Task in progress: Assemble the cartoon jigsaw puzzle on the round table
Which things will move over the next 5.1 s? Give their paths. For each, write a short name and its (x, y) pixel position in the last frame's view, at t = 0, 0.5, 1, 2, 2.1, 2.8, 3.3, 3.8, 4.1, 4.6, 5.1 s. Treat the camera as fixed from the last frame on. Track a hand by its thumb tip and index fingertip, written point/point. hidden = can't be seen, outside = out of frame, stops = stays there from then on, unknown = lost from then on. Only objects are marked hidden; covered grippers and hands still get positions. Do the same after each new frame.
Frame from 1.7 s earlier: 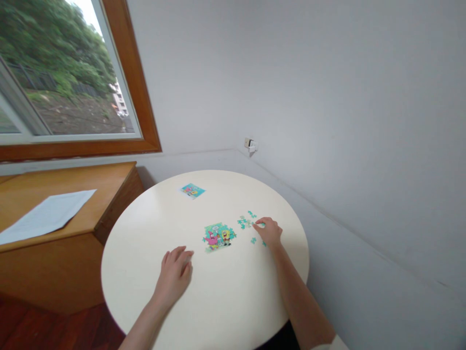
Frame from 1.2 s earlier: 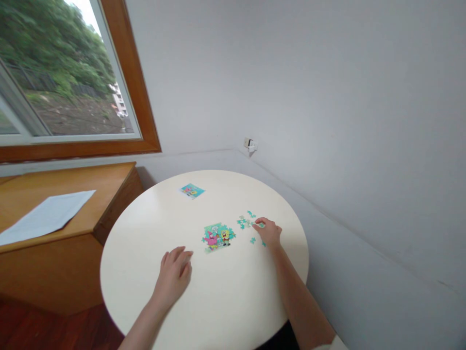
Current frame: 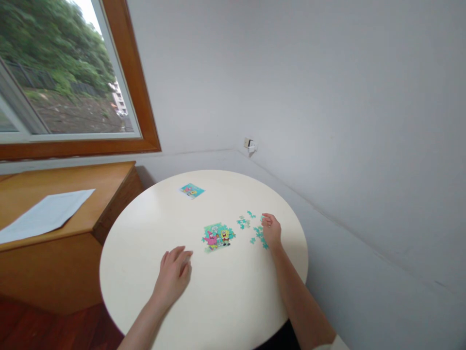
small turquoise jigsaw piece: (263, 219) (262, 219) (248, 215) (207, 232) (199, 221) (197, 224) stops
left hand: (185, 263)/(192, 254) (185, 263)/(192, 255) (185, 263)/(192, 255) (210, 234)/(210, 235) (202, 222)/(201, 222) (196, 225)/(199, 227) stops
right hand: (263, 219)/(261, 215) (262, 218)/(262, 216) (248, 216)/(248, 215) (231, 230)/(229, 230) (236, 221)/(234, 220) (241, 223)/(240, 221) (242, 224)/(241, 221) (241, 225)/(242, 224) (240, 227)/(241, 226) (243, 231)/(235, 230) (239, 229)/(232, 228)

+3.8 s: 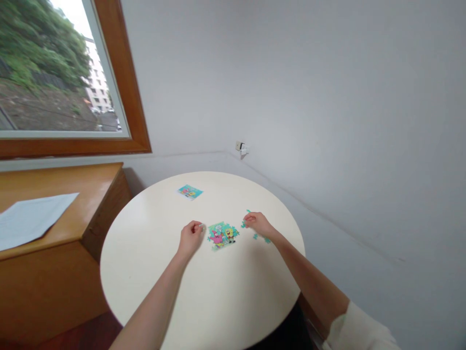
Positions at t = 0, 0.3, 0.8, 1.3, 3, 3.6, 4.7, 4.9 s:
small turquoise jigsaw piece: hidden hidden hidden (239, 228) hidden (240, 226) (209, 238) (206, 242)
right hand: (242, 223)/(243, 222) (243, 225)/(243, 224) (246, 229)/(238, 229) (242, 228)/(235, 227) unknown

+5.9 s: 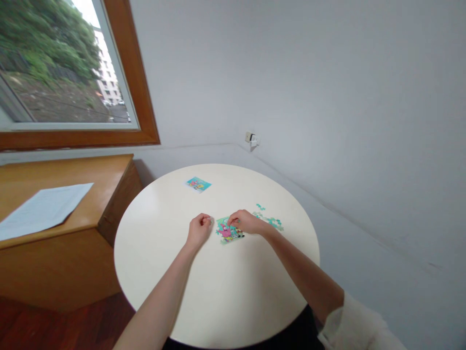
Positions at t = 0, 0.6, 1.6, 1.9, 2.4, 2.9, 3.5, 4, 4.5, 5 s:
small turquoise jigsaw piece: (229, 225) (254, 230) (257, 227) stops
right hand: (234, 224)/(228, 228) (256, 231)/(253, 230) (258, 229)/(257, 228) (256, 230)/(259, 228) (256, 230)/(255, 226) (256, 227)/(260, 228) (257, 229)/(257, 226) stops

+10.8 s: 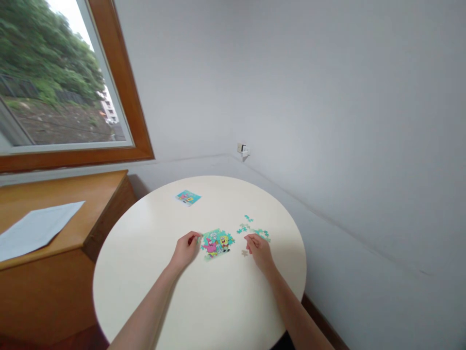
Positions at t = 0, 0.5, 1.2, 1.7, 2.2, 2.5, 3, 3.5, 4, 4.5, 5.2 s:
left hand: (198, 237)/(201, 238) (192, 230)/(193, 230) (195, 235)/(194, 229) (195, 237)/(196, 231) (197, 237)/(198, 233) (198, 236)/(198, 235) (197, 233)/(194, 232) (197, 232)/(195, 232) (196, 232)/(195, 234) (194, 236)/(196, 238) (191, 241)/(197, 235)

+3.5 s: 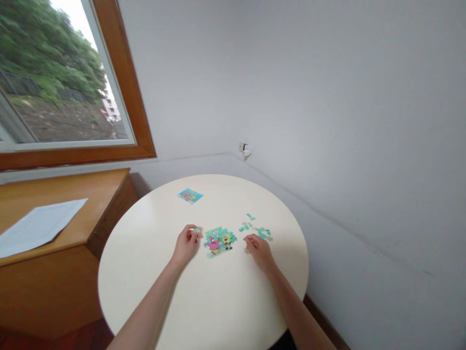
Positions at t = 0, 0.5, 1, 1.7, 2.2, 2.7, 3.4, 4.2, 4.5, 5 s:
small turquoise jigsaw piece: (197, 230) (197, 232) (197, 233) (195, 235) (197, 235) (198, 234) (199, 235) (201, 237) stops
left hand: (200, 230)/(197, 229) (199, 230)/(197, 232) (197, 234)/(198, 236) (193, 238)/(199, 232) (193, 235)/(198, 234) (195, 235)/(199, 235) (195, 235)/(200, 235) (196, 238)/(202, 238) stops

